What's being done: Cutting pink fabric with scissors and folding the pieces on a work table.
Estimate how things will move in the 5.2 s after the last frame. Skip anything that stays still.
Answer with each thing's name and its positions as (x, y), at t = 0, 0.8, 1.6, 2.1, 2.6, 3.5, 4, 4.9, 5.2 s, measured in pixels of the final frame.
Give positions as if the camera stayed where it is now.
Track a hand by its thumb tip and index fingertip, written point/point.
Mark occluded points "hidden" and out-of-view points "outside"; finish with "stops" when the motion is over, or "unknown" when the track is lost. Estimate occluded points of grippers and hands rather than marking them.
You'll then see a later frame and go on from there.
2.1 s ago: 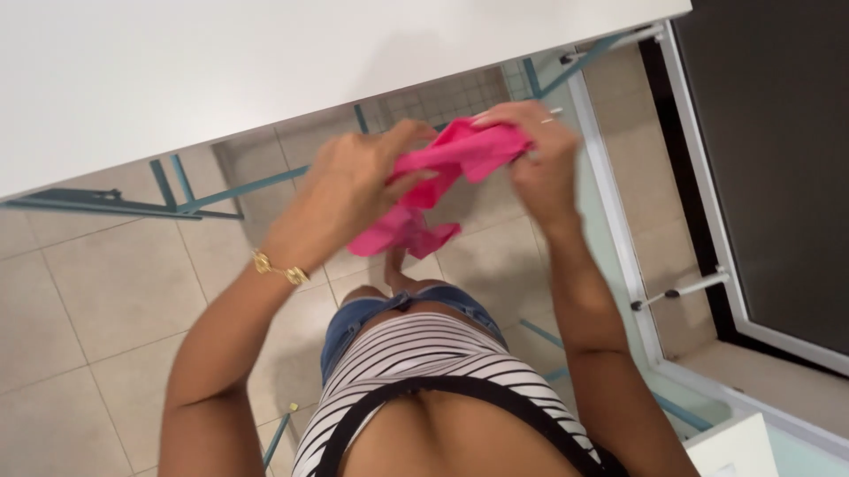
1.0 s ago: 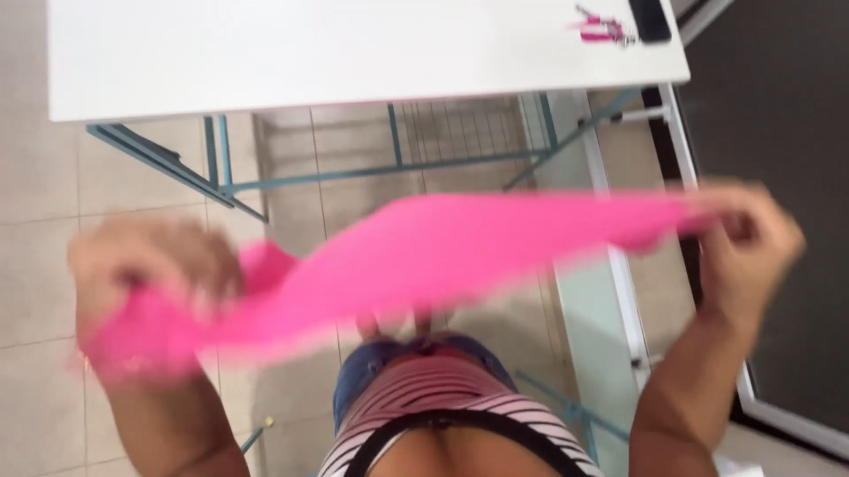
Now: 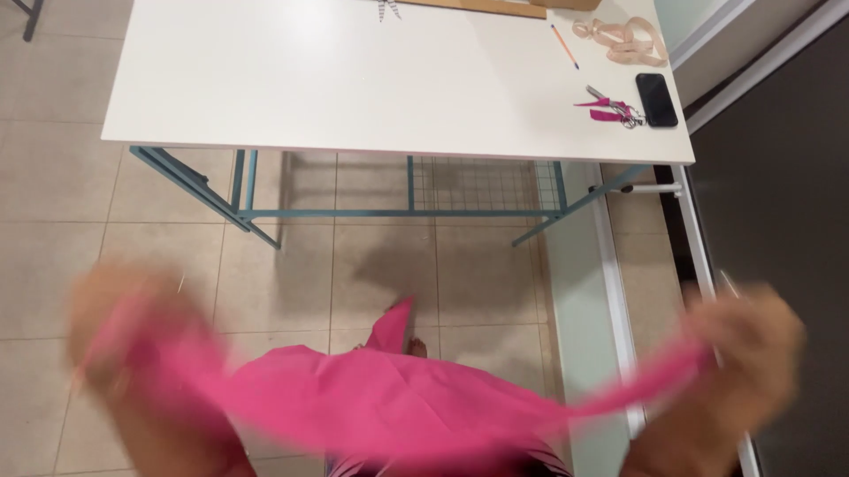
long pink fabric piece: (398, 404) (458, 248) (440, 279) (406, 219) (434, 201) (353, 107) outside (404, 73) (400, 84)
left hand: (171, 190)/(197, 219) (453, 244)/(465, 225) (359, 291)/(392, 287) (297, 212)/(355, 198) (366, 212)/(363, 191) (235, 60)/(216, 29) outside (381, 65)/(362, 49) (389, 69)/(362, 61)
right hand: (692, 316)/(690, 337) (449, 255)/(467, 198) (589, 281)/(589, 259) (547, 217)/(484, 228) (514, 193)/(509, 160) (400, 33)/outside outside (524, 57)/(525, 46) (500, 104)/(515, 105)

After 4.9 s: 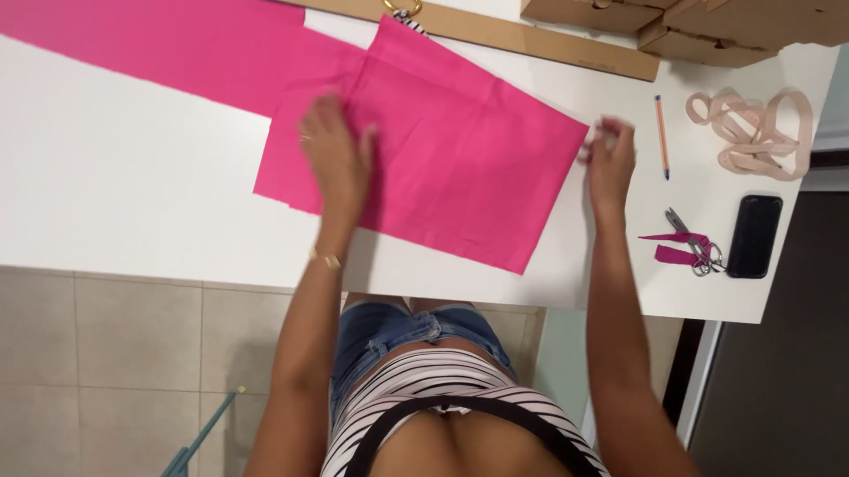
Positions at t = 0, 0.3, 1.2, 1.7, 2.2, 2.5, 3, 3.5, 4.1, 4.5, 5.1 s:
long pink fabric piece: (411, 146) (406, 144) (439, 153) (434, 151) (418, 169) (446, 181) (392, 183) (435, 167) (435, 151) (521, 156) (517, 165)
left hand: (379, 132)/(351, 107) (393, 116)/(355, 100) (430, 195)/(435, 153) (414, 177)/(419, 141) (482, 207)/(490, 164) (454, 192)/(463, 153) (347, 171)/(324, 132) (252, 156)/(194, 135) (213, 142)/(204, 146) (611, 230)/(602, 189) (473, 129)/(459, 89)
right hand: (594, 146)/(601, 123) (538, 203)/(560, 199) (613, 215)/(628, 216) (429, 208)/(449, 177) (587, 207)/(602, 207) (562, 224)/(577, 204) (549, 182)/(582, 180) (612, 181)/(624, 183) (472, 209)/(493, 169) (487, 220)/(528, 170) (577, 205)/(598, 171)

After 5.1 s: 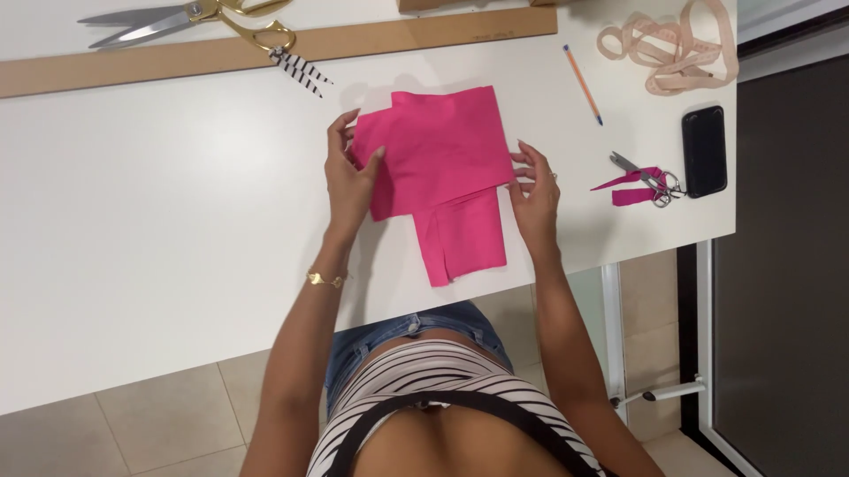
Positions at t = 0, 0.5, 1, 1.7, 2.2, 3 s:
long pink fabric piece: (442, 166) (459, 176) (478, 185) (454, 226) (452, 223) (529, 188)
left hand: (385, 146)/(357, 112) (435, 144)/(397, 124) (453, 251)/(458, 231) (428, 207)/(418, 205) (426, 208)/(417, 209) (490, 180)/(479, 178)
right hand: (514, 183)/(523, 145) (468, 141)/(494, 120) (523, 242)/(505, 231) (471, 215)/(480, 207) (471, 210)/(473, 205) (493, 204)/(497, 167)

